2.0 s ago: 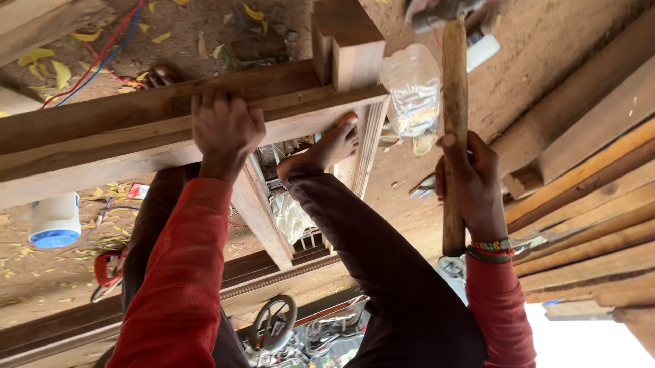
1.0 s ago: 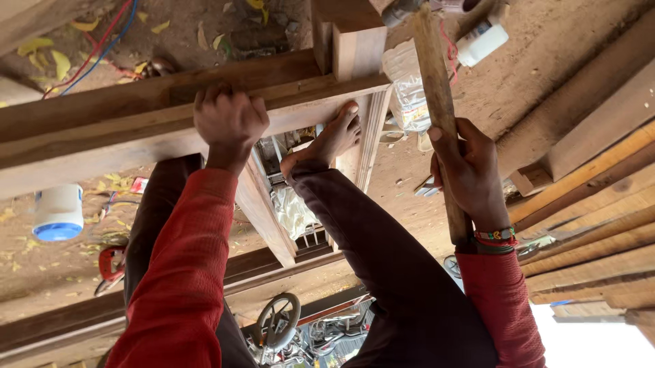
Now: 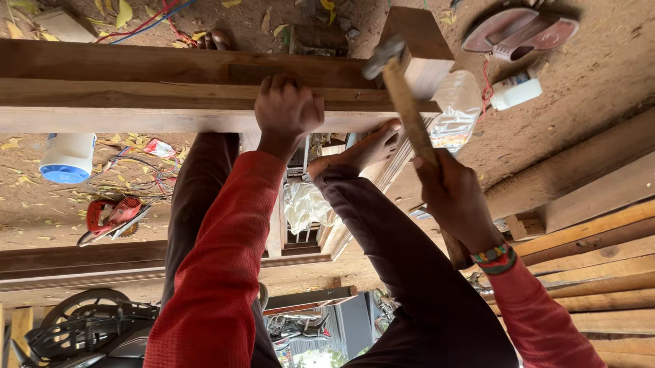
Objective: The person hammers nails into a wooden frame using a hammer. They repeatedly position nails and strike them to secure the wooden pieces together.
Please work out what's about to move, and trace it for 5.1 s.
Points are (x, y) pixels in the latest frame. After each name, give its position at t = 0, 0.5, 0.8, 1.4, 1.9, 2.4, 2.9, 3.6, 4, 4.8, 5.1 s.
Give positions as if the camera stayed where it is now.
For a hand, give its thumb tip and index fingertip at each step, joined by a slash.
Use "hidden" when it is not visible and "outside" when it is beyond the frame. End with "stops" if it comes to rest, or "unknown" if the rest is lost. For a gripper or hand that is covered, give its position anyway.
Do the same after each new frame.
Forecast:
ball-peen hammer with wooden handle: (418, 136) (422, 131) (410, 147) (453, 120) (536, 130) (520, 121) (462, 131) (422, 126) (406, 141) (329, 241) (302, 236)
left hand: (307, 89)/(298, 99) (309, 85)/(298, 98) (310, 87)/(299, 93) (308, 81)/(297, 87) (308, 84)/(299, 98) (306, 84)/(299, 101) (309, 89)/(299, 102) (313, 85)/(300, 93) (307, 81)/(298, 88) (295, 103)/(262, 68) (280, 93)/(258, 65)
right hand: (421, 163)/(427, 176) (427, 166)/(438, 176) (421, 169)/(432, 169) (449, 163)/(448, 164) (477, 168)/(474, 158) (460, 148)/(462, 160) (437, 139)/(439, 154) (419, 135)/(428, 158) (401, 153)/(419, 170) (323, 300)/(325, 275) (373, 127)/(403, 135)

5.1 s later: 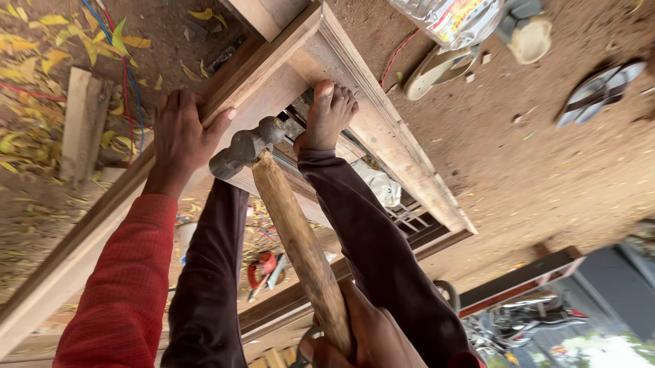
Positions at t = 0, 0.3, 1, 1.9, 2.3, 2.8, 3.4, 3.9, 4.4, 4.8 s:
ball-peen hammer with wooden handle: (299, 240) (297, 251) (315, 220) (258, 186) (238, 164) (254, 180) (223, 170) (237, 181) (322, 141) (407, 118)
left hand: (233, 114)/(200, 106) (226, 113)/(193, 110) (242, 112)/(206, 105) (227, 97)/(210, 95) (206, 97)/(201, 104) (190, 93)/(182, 104) (174, 86)/(169, 100) (165, 82)/(174, 84) (177, 89)/(173, 105) (185, 95)/(177, 109)
right hand: (315, 74)/(331, 55) (323, 98)/(332, 82) (314, 289)/(328, 272) (254, 195)/(238, 206) (224, 180)/(208, 191) (230, 183)/(208, 201) (206, 185)/(193, 196) (215, 193)/(202, 203) (304, 153)/(300, 162) (388, 129)/(393, 109)

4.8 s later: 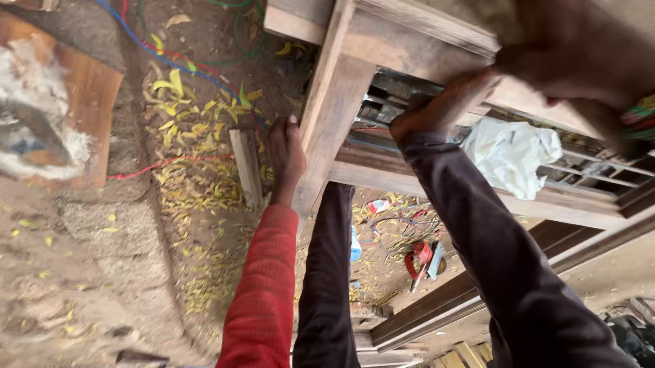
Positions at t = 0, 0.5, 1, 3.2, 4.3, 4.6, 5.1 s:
ball-peen hammer with wooden handle: (517, 36) (529, 31) (511, 21) (529, 1) (316, 198) (313, 201) (316, 211)
left hand: (292, 118)/(293, 132) (293, 125)/(295, 136) (333, 101)/(308, 83) unknown
right hand: (491, 64)/(494, 34) (500, 75)/(511, 63) (506, 55)/(521, 35) (508, 76)/(525, 68) (336, 248)/(339, 217) (323, 245)/(330, 218) (331, 255)/(335, 227)

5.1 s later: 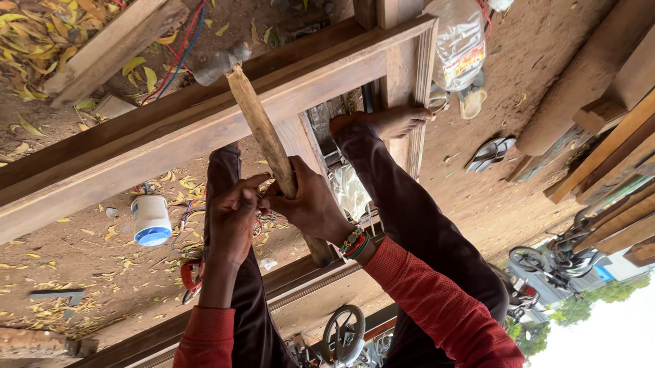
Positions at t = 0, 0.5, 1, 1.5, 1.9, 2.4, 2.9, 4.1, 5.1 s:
ball-peen hammer with wooden handle: (271, 150) (286, 145) (310, 133) (235, 157) (173, 151) (129, 90) (137, 102) (113, 116) (149, 108)
left hand: (250, 188)/(266, 177) (252, 180)/(268, 185) (239, 172)/(260, 177) (211, 223)/(211, 211) (169, 219)/(160, 216) outside (41, 137)/(42, 142) (20, 154)/(23, 158) (80, 133)/(92, 140)
right hand: (265, 201)/(277, 175) (273, 194)/(287, 169) (292, 177)/(306, 158) (234, 201)/(248, 170) (182, 204)/(194, 166) (151, 125)/(143, 92) (158, 137)/(150, 107) (137, 149)/(137, 115) (155, 154)/(168, 133)

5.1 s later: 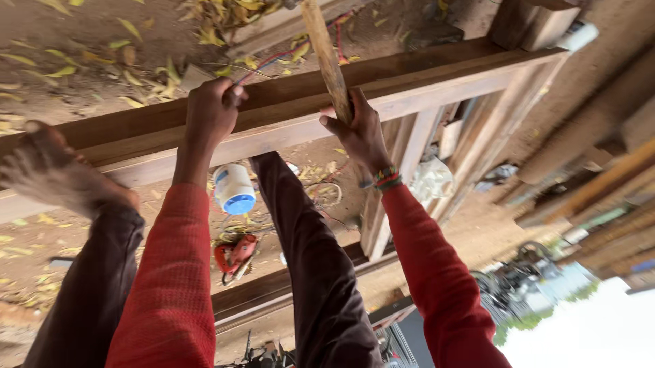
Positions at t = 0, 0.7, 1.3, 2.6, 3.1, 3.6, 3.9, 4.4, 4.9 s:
ball-peen hammer with wooden handle: (333, 77) (414, 156) (426, 85) (421, 66) (426, 123) (436, 107) (442, 99) (434, 124) (453, 92)
small metal nail: hidden hidden hidden (346, 90) (354, 88) (360, 85) stops
left hand: (240, 88)/(243, 97) (344, 81)/(339, 79) (323, 83)/(320, 80) (344, 92)/(350, 88) (347, 96)/(352, 91) (352, 93)/(357, 90) (353, 95)/(354, 93) (351, 99)/(358, 90) (353, 97)/(352, 94)
right hand: (323, 119)/(337, 102) (394, 187)/(404, 179) (412, 123)/(432, 111) (408, 107)/(423, 98) (431, 143)/(437, 143) (439, 129)/(448, 135) (444, 127)/(451, 131) (444, 137)/(448, 141) (451, 124)/(452, 127)

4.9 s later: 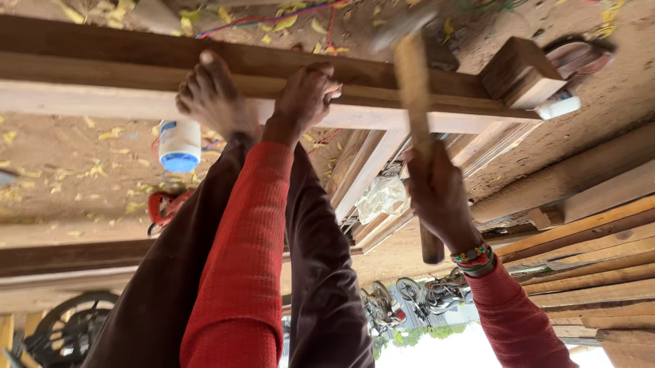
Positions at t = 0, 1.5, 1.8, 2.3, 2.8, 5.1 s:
ball-peen hammer with wooden handle: (420, 128) (442, 129) (391, 147) (400, 144) (417, 133) (466, 111)
left hand: (329, 92)/(328, 89) (298, 76)/(290, 81) (299, 76)/(289, 81) (299, 75)/(291, 78) (302, 73)/(293, 75) (297, 55)/(289, 60)
right hand: (406, 159)/(408, 162) (429, 164)/(430, 167) (389, 160)/(395, 167) (397, 164)/(405, 166) (423, 156)/(420, 163) (435, 107)/(432, 111)

